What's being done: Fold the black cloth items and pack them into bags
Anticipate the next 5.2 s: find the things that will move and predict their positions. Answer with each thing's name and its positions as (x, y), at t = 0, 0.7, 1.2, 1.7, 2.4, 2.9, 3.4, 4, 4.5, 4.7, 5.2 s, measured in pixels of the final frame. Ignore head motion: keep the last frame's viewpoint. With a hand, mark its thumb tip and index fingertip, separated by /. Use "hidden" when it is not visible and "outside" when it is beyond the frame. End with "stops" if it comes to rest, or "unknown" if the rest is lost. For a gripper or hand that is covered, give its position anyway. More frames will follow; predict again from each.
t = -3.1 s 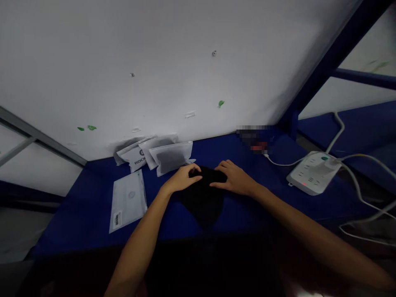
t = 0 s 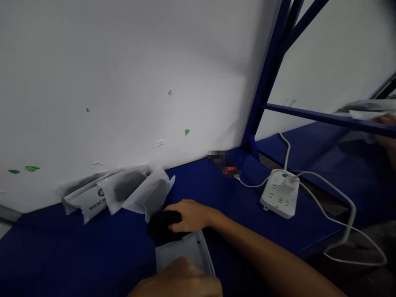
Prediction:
black cloth item: (163, 226) (180, 224) (190, 221) (166, 211) (183, 203) hidden hidden hidden hidden hidden hidden
frosted ROCKBROS zip bag: (184, 257) (165, 206) (156, 216) (157, 214) (175, 203) (157, 198) (157, 196) (171, 222) (157, 220) (178, 188) (185, 171)
left hand: outside (169, 222)/(168, 229) (174, 225)/(181, 230) (183, 229)/(192, 226) (193, 248)/(198, 237) (170, 211)/(174, 210) (168, 212)/(174, 216) (201, 245)/(202, 260) (201, 244)/(194, 245) (195, 238)/(191, 241) (204, 240)/(196, 240)
right hand: (173, 228)/(165, 215) (186, 218)/(180, 212) (175, 210)/(170, 204) (166, 200)/(163, 203) (190, 202)/(186, 204) (181, 191)/(185, 193) (171, 205)/(177, 215) (188, 179)/(193, 187) (174, 201)/(176, 209) (193, 170)/(193, 174) (194, 172)/(194, 180)

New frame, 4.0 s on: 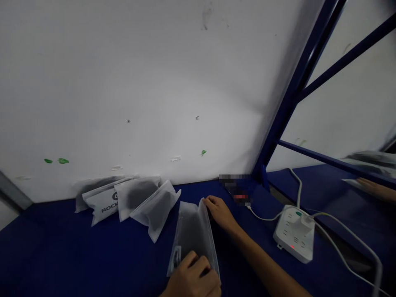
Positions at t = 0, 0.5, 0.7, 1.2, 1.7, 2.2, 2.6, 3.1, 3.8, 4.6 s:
frosted ROCKBROS zip bag: (193, 238) (176, 233) (194, 205) (200, 189) (211, 196) stops
plain frosted zip bag: (157, 208) (157, 208) (157, 208) (157, 208) (162, 207) (167, 210) (166, 213) (167, 214) (178, 200) (177, 187)
left hand: (214, 273)/(213, 291) (214, 271)/(207, 271) (208, 263)/(204, 265) (214, 269)/(205, 267) (162, 208)/(161, 202) (156, 203)/(153, 197) (158, 205)/(157, 204) (158, 206)/(158, 205) (158, 206)/(158, 198) (171, 222)/(174, 222)
right hand: (202, 197)/(206, 207) (190, 218)/(189, 227) (207, 190)/(206, 194) (207, 192)/(205, 201) (191, 213)/(194, 219) (182, 206)/(185, 209) (183, 210)/(184, 212) (179, 215)/(181, 214) (180, 200)/(186, 214) (177, 224)/(174, 227)

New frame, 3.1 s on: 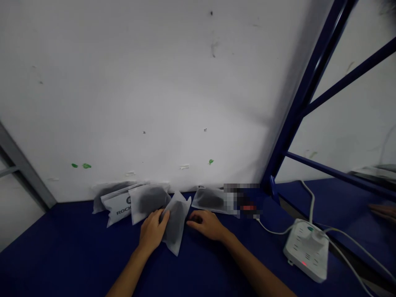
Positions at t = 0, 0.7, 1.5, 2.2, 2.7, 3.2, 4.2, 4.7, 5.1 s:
frosted ROCKBROS zip bag: (214, 200) (214, 200) (214, 200) (214, 200) (214, 200) (214, 200) (219, 202) (216, 206) (227, 194)
plain frosted zip bag: (176, 220) (187, 207) (185, 195) stops
left hand: (168, 212)/(167, 211) (169, 212)/(168, 204) (180, 228)/(183, 228) (181, 229)/(183, 230) (181, 229)/(184, 230) (179, 231)/(183, 230) (183, 233)/(185, 231) stops
right hand: (188, 222)/(190, 221) (189, 207)/(194, 221) (186, 231)/(183, 234) (186, 232)/(183, 234) (186, 231)/(182, 233) (187, 232)/(183, 235) (208, 205)/(213, 188) (214, 206)/(217, 194) (229, 184)/(230, 185)

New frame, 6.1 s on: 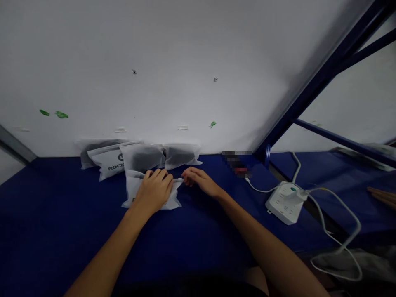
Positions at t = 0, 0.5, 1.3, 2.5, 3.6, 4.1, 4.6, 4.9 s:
black cloth item: hidden hidden hidden hidden (180, 192) (189, 193) (195, 167) (210, 163)
frosted ROCKBROS zip bag: (152, 191) (149, 194) (177, 186) (173, 220) (176, 220) (180, 213) (180, 188) (155, 220)
left hand: (174, 180)/(173, 183) (177, 185)/(177, 183) (153, 167)/(156, 170) (167, 173)/(172, 172) (170, 176)/(171, 163) (168, 172)/(170, 169) (160, 167)/(160, 173) (153, 184)/(151, 188)
right hand: (185, 173)/(182, 177) (178, 186)/(179, 188) (199, 165)/(204, 173) (176, 198)/(173, 190) (174, 198)/(170, 186) (175, 198)/(166, 194) (200, 159)/(198, 155) (217, 149)/(212, 152)

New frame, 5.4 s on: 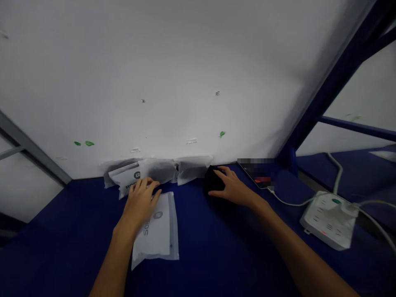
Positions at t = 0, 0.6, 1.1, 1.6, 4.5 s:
black cloth item: (215, 186) (211, 190) (212, 187) (233, 157) (231, 168)
frosted ROCKBROS zip bag: (158, 229) (169, 226) (159, 229) stops
plain frosted zip bag: (192, 169) (192, 169) (192, 169) (192, 169) (176, 198)
left hand: (160, 190)/(160, 186) (189, 206)/(188, 196) (200, 219)/(196, 197) (197, 221)/(193, 208) (150, 179)/(153, 182)
right hand: (209, 193)/(209, 172) (204, 196)/(203, 176) (203, 191)/(201, 181) (234, 167)/(230, 157) (198, 189)/(199, 190)

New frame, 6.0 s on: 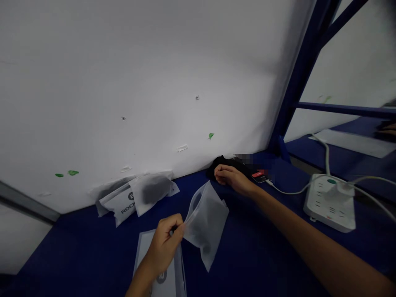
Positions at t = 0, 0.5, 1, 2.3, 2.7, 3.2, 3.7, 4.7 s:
plain frosted zip bag: (205, 223) (197, 229) (212, 251) (205, 246) (166, 253) (186, 179) (184, 181) (160, 267)
black cloth item: hidden (203, 220) (215, 233) (201, 181) stops
left hand: (184, 222)/(178, 238) (174, 210)/(179, 213) (182, 213)/(186, 214) (180, 214)/(181, 224) (152, 207)/(151, 209) (163, 202)/(173, 213) (170, 211)/(168, 222) (161, 206)/(160, 214)
right hand: (215, 173)/(216, 176) (207, 220)/(197, 223) (209, 239)/(214, 238) (202, 217)/(199, 222) (186, 263)/(187, 266) (195, 192)/(190, 196) (199, 190)/(195, 187) (184, 285)/(180, 271)

